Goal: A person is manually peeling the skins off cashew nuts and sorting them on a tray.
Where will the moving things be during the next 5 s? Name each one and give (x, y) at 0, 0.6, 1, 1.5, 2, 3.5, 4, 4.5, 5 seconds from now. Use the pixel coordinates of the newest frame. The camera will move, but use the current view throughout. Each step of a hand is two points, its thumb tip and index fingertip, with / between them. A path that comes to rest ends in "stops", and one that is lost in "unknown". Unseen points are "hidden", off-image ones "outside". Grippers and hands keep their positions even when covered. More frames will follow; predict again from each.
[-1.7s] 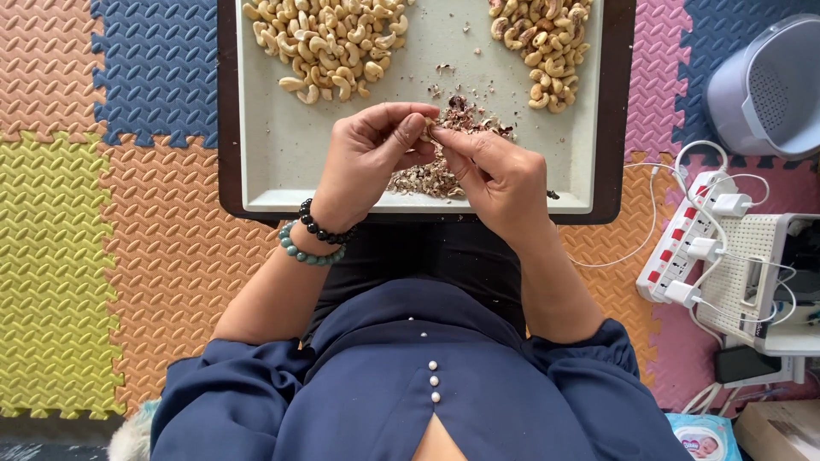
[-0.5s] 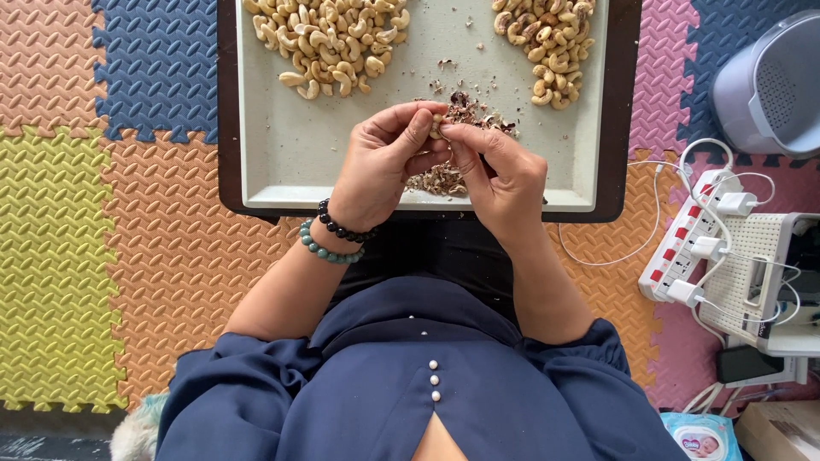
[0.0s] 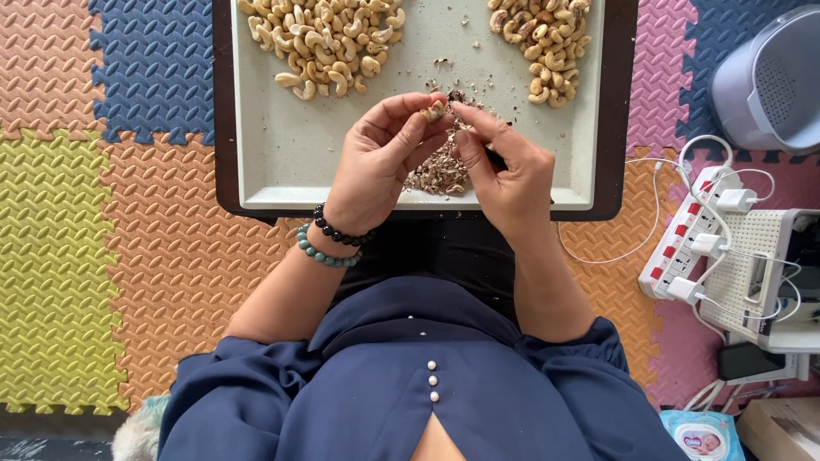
small black-handled peeling knife: (493, 158) (487, 161) (484, 157) (484, 157) (478, 154) (482, 152) (483, 155) (477, 155) (491, 155)
cashew nut: (434, 111) (437, 126) (438, 128) (430, 117) (430, 123) (435, 126) (431, 127) (427, 123) (431, 129)
left hand: (421, 113)/(431, 95) (436, 139)/(436, 106) (438, 140)/(435, 110) (427, 130)/(426, 95) (429, 137)/(426, 106) (427, 138)/(427, 111) stops
right hand: (459, 133)/(455, 109) (447, 137)/(445, 110) (450, 140)/(447, 117) (449, 134)/(444, 110) (448, 134)/(440, 118) (452, 133)/(442, 119) (452, 130)/(441, 122) (446, 132)/(436, 119) (449, 127)/(434, 110)

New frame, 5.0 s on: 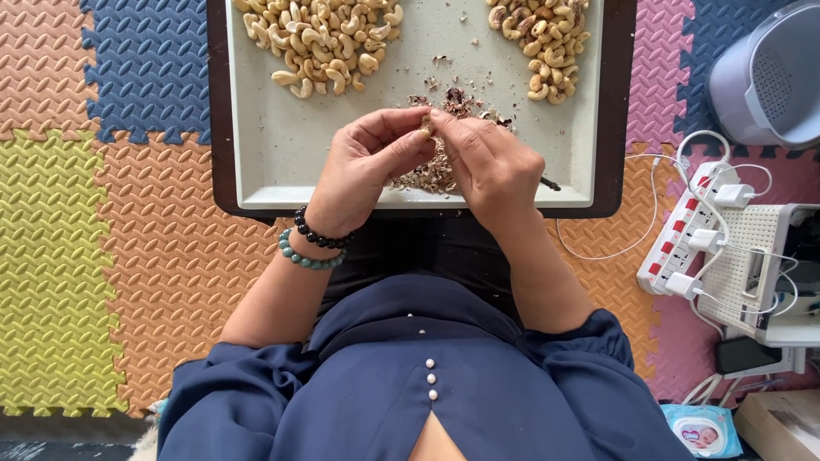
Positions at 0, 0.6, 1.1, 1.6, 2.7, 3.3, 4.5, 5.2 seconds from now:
left hand: (422, 134)/(424, 113) (422, 137)/(415, 100) (426, 138)/(416, 107) (428, 145)/(420, 106) (429, 145)/(419, 116) (424, 142)/(416, 131) (429, 148)/(416, 124) (406, 125)/(416, 114)
right hand: (445, 127)/(429, 111) (447, 134)/(437, 116) (437, 138)/(427, 124) (433, 133)/(429, 120) (443, 130)/(432, 114) (435, 139)/(426, 121) (442, 135)/(425, 118) (432, 146)/(430, 128)

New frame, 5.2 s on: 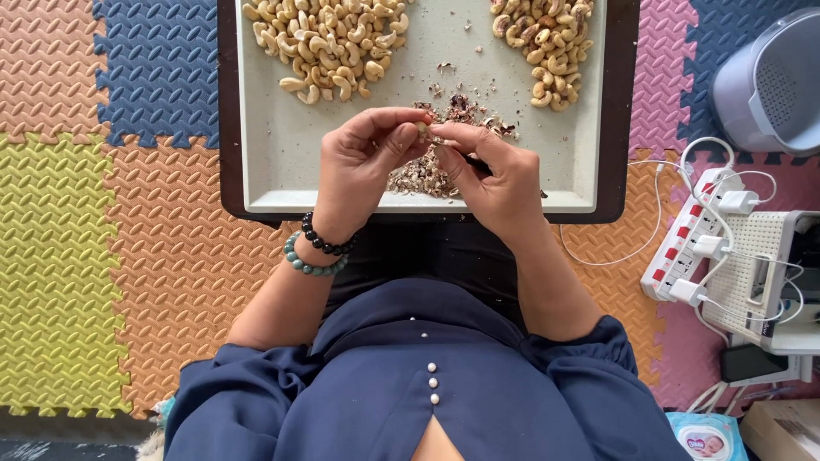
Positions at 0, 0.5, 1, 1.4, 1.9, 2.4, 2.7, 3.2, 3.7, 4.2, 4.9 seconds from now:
left hand: (409, 125)/(419, 114) (414, 130)/(424, 124) (411, 127)/(420, 125) (412, 123)/(421, 121) (424, 149)/(420, 109) (415, 141)/(420, 126) (416, 141)/(421, 125) (415, 135)/(420, 110) (412, 132)/(414, 114) (423, 145)/(421, 112) (427, 147)/(421, 116)
right hand: (435, 146)/(433, 128) (433, 149)/(432, 131) (439, 151)/(430, 140) (452, 143)/(441, 120) (444, 147)/(436, 130) (444, 151)/(435, 133) (442, 152)/(432, 137) (446, 140)/(438, 127) (433, 147)/(429, 133) (438, 145)/(433, 119) (441, 138)/(433, 120)

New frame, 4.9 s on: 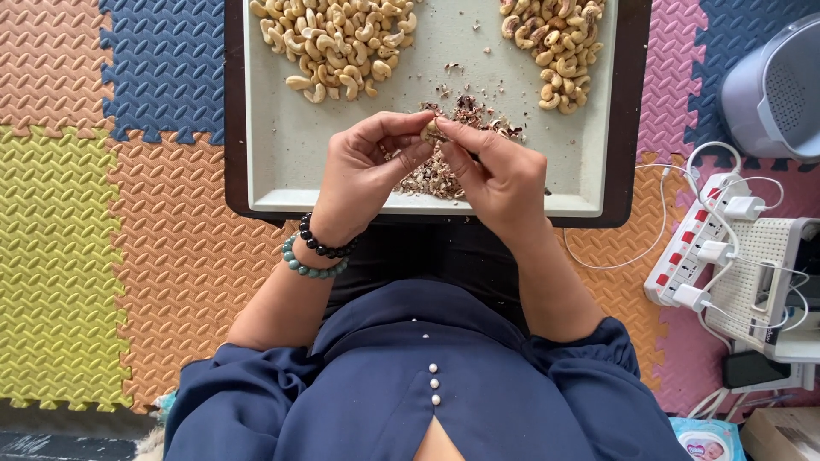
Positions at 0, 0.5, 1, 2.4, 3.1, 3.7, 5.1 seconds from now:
left hand: (434, 150)/(428, 119) (425, 147)/(428, 119) (432, 153)/(428, 123) (421, 141)/(425, 117) (420, 133)/(425, 112) (430, 144)/(420, 110) (424, 135)/(426, 107)
right hand: (447, 141)/(439, 123) (440, 158)/(439, 131) (444, 148)/(435, 131) (435, 144)/(434, 118) (440, 139)/(437, 118) (434, 142)/(432, 121) (459, 134)/(445, 121)

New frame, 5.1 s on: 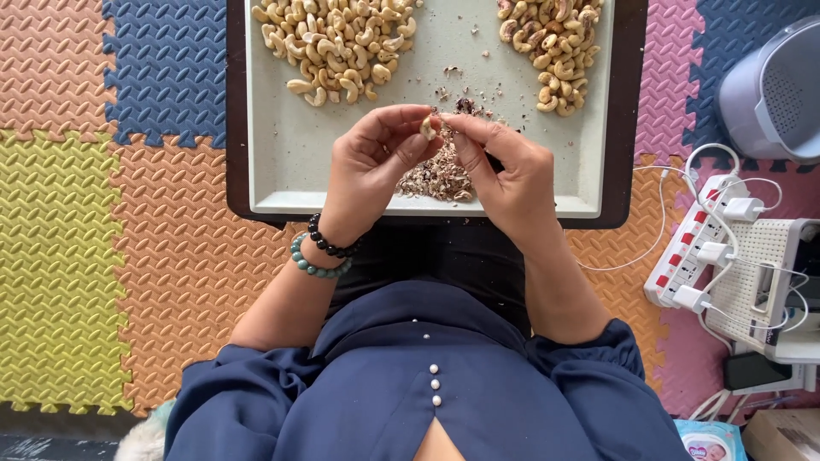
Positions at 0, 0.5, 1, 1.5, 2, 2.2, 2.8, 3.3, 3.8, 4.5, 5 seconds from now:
small black-handled peeling knife: (492, 160) (487, 166) (482, 165) (485, 169) (500, 169) (497, 171) (510, 171) (518, 168) (545, 166) (552, 157) (510, 171)
cashew nut: (428, 127) (432, 134) (434, 142) (437, 144) (448, 135) (450, 140) (447, 144) (451, 141) hidden hidden (398, 102)
left hand: (423, 135)/(425, 107) (424, 139)/(432, 113) (421, 146)/(430, 129) (425, 149)/(433, 131) (440, 149)/(433, 122) (446, 152)/(438, 124) (444, 150)/(439, 136) (452, 148)/(446, 133) outside (510, 37)/(504, 29) (461, 145)/(452, 113)
right hand: (459, 133)/(445, 120) (442, 150)/(440, 124) (446, 149)/(441, 128) (447, 157)/(442, 131) (467, 147)/(455, 129) (457, 150)/(452, 124) (463, 154)/(449, 132) (471, 139)/(457, 116) (505, 131)/(501, 110) (531, 120)/(536, 95) (475, 145)/(468, 129)

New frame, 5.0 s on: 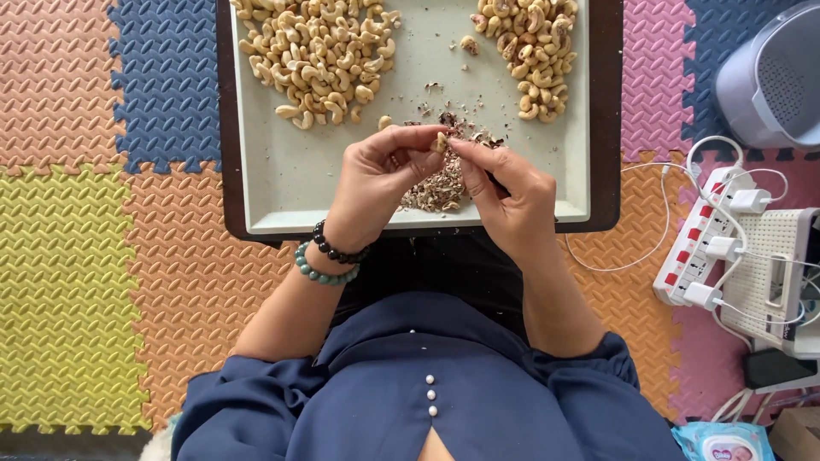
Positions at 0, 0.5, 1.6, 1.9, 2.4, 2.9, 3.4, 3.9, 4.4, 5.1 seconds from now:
small black-handled peeling knife: (496, 182) (483, 184) (482, 179) (481, 176) (481, 176) (473, 184) (475, 186) (474, 181) stops
cashew nut: (441, 142) (433, 152) (430, 155) (430, 159) (422, 156) (424, 154) (424, 154) (425, 164) stops
left hand: (449, 159)/(439, 129) (438, 167)/(428, 134) (419, 165)/(428, 144) (418, 168)/(428, 149) (413, 162)/(422, 136) (415, 161)/(421, 137) (417, 163)/(421, 140) (418, 172)/(420, 144) stops
right hand: (461, 159)/(453, 144) (452, 161)/(440, 144) (446, 164)/(439, 147) (446, 158)/(440, 148) (446, 150)/(434, 141) (439, 168)/(431, 153) (438, 164)/(428, 154) (436, 164)/(430, 157) (441, 162)/(433, 153) (433, 165)/(431, 153)

